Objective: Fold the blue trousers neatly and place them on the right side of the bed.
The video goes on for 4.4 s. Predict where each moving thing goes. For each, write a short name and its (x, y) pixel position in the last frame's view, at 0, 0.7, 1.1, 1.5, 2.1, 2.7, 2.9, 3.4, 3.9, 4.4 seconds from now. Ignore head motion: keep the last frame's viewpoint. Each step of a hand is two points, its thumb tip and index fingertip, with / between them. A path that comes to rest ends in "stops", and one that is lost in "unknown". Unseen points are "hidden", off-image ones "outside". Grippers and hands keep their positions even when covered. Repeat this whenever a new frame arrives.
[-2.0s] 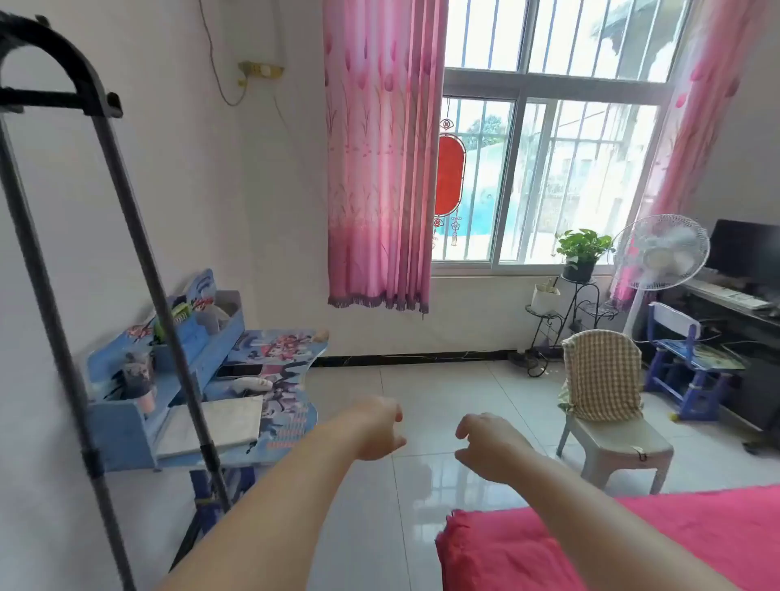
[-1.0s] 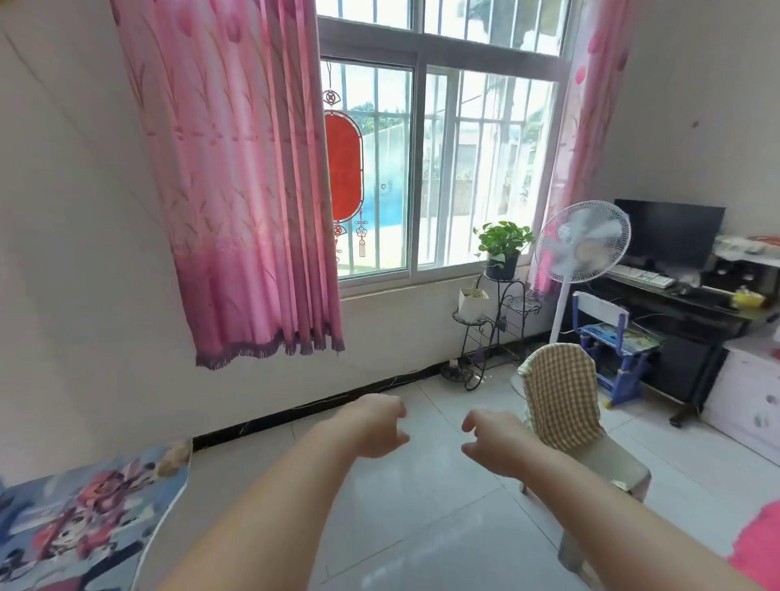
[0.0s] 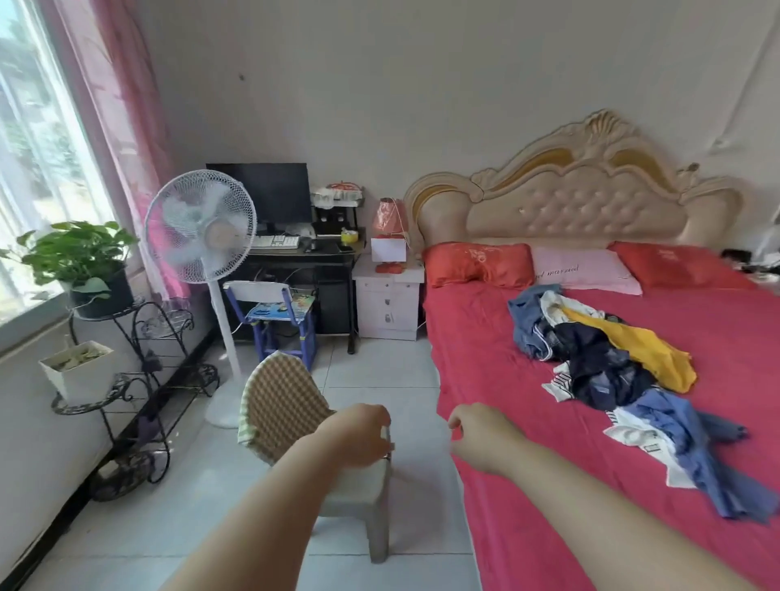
cream and black striped top: (636, 434) (636, 434) (636, 434) (636, 434) (636, 434) (636, 434) (636, 434) (636, 434) (636, 434) (616, 414)
left hand: (391, 437)/(388, 413) (432, 315)/(433, 308) (473, 291)/(479, 286) (523, 286)/(528, 285) (570, 284)/(578, 281) (582, 286)/(596, 284) (591, 297)/(607, 295) (606, 358)/(630, 350) (591, 395)/(631, 385) (611, 385)/(629, 389)
right hand: (453, 441)/(447, 423) (472, 321)/(476, 316) (508, 307)/(517, 305) (562, 309)/(569, 312) (614, 315)/(617, 315) (611, 314)/(626, 317) (623, 329)/(629, 329) (639, 379)/(673, 385) (618, 412)/(664, 404) (640, 414)/(650, 407)

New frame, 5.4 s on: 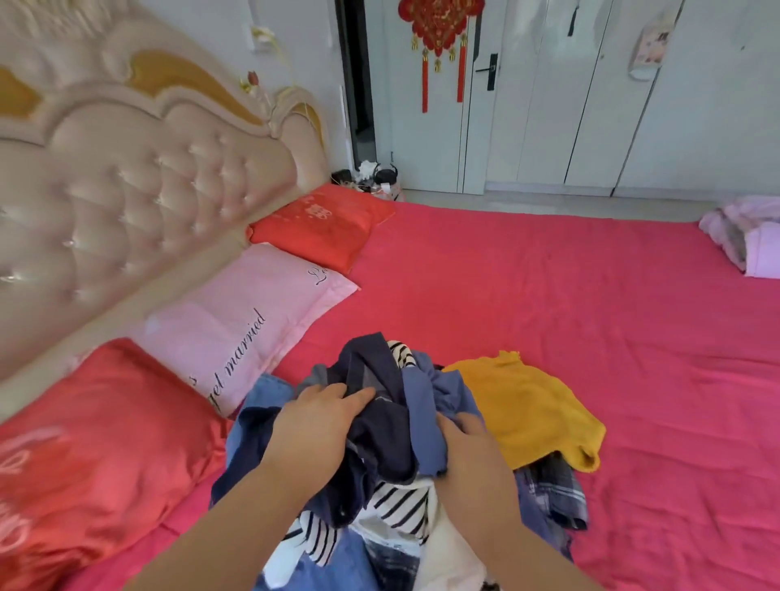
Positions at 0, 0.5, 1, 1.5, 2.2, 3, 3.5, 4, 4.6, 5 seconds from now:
blue trousers: (436, 405) (378, 495) (382, 504) (409, 533) outside hidden hidden hidden hidden hidden
cream and black striped top: (402, 509) (353, 481) stops
dark navy jacket: (360, 426) (261, 510) stops
left hand: (343, 410)/(377, 367) (327, 533)/(347, 481) (364, 510)/(358, 479) (414, 485)/(423, 477) outside unknown
right hand: (430, 445)/(419, 407) (368, 547)/(381, 489) (397, 526)/(404, 544) outside outside unknown

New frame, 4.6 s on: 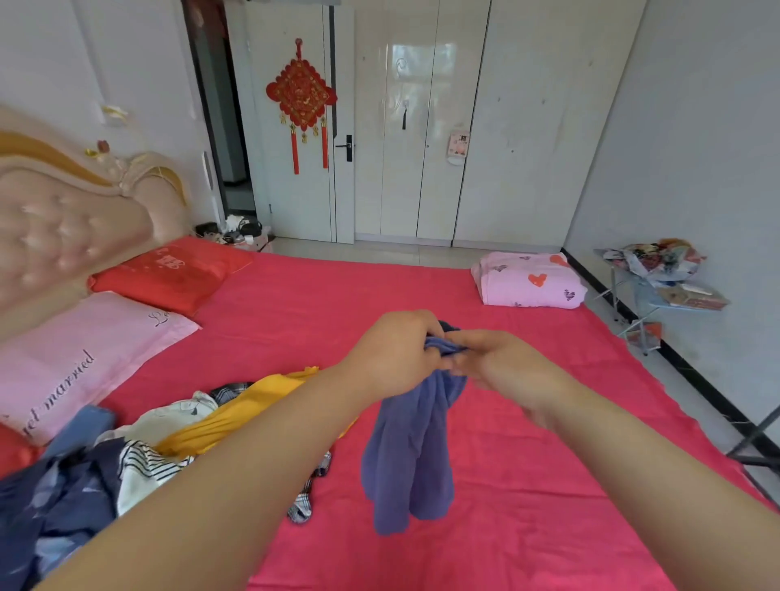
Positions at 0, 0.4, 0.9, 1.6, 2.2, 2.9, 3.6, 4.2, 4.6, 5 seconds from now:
blue trousers: (412, 439) (427, 475) (439, 474) (411, 423) (406, 358) (398, 552) (402, 545) (404, 531) stops
left hand: (429, 344)/(437, 333) (402, 349)/(415, 322) (396, 359)/(403, 348) (386, 346)/(393, 342) (386, 303)/(395, 301) outside (385, 499)/(379, 481) (386, 460)/(372, 444) (380, 515)/(346, 507) (373, 518)/(367, 521)
right hand: (449, 363)/(429, 357) (481, 377)/(493, 372) (483, 371)/(484, 361) (455, 360)/(455, 353) (452, 315)/(452, 309) outside (433, 523)/(431, 501) (426, 465)/(432, 451) (431, 514)/(450, 504) (432, 530)/(446, 527)

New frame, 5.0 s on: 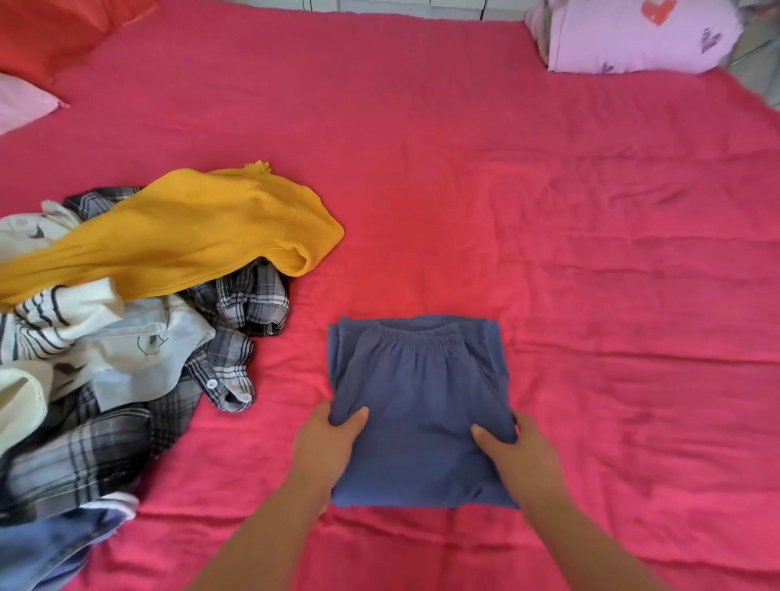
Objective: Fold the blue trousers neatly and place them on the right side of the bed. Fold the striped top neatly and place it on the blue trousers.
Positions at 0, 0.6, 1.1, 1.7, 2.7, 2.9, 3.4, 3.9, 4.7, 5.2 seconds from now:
blue trousers: (420, 414) (577, 494) outside outside outside stops
cream and black striped top: (43, 327) (43, 327) (43, 327) (43, 327) (43, 327) (43, 327) (43, 327) (43, 327) (43, 327) outside
left hand: (363, 410)/(354, 413) (493, 428)/(495, 415) outside outside outside outside (571, 538)/(547, 464) outside/(29, 379) outside outside
right hand: (472, 429)/(495, 418) (675, 515)/(678, 512) outside outside outside outside (678, 547)/(646, 462) (175, 455)/(182, 399) outside outside

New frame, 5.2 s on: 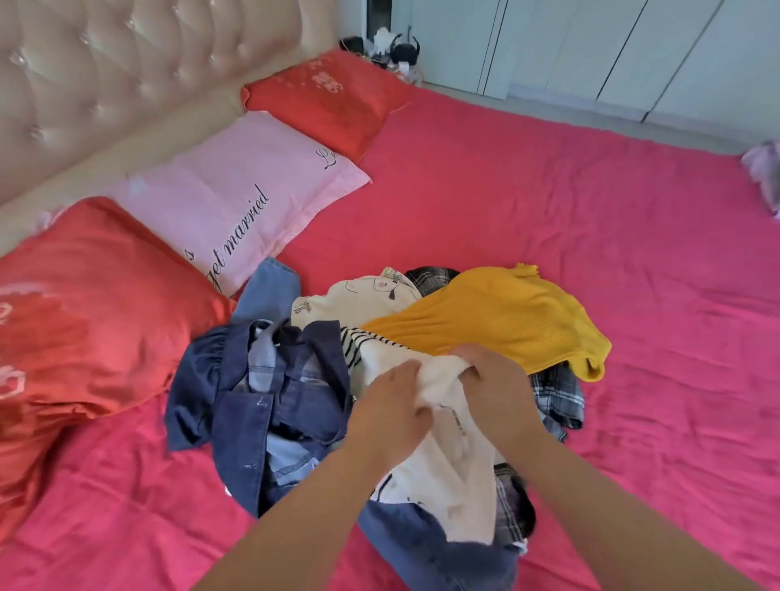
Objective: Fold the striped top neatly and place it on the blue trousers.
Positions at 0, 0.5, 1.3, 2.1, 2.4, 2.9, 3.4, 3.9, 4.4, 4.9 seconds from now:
cream and black striped top: (441, 433) (587, 367) hidden hidden hidden hidden hidden hidden hidden outside
left hand: (427, 397)/(419, 359) (656, 125)/(657, 133) unknown
right hand: (464, 367)/(442, 354) outside/(766, 215) unknown

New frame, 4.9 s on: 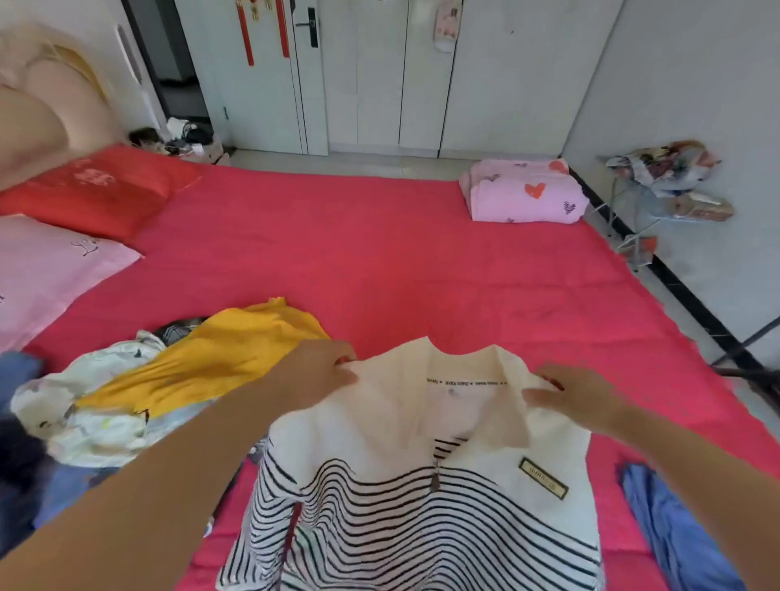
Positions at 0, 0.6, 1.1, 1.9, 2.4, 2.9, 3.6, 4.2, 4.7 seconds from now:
cream and black striped top: (433, 494) (418, 431) (414, 497) (414, 497) (414, 497) (417, 493) (426, 491) (396, 479) (407, 466)
left hand: (358, 367)/(352, 364) (360, 317)/(359, 313) (338, 466)/(333, 446) (304, 556)/(304, 511) (287, 518)/(267, 486) (263, 490)/(274, 462) (285, 502)/(291, 493) (169, 417)/(161, 410) (300, 361)/(288, 341)
right hand: (521, 394)/(535, 399) (473, 332)/(481, 343) (480, 465)/(476, 454) (504, 582)/(514, 551) (399, 571)/(409, 560) (326, 498)/(332, 497) (313, 496)/(312, 479) (308, 492)/(318, 468) (329, 415)/(314, 421)

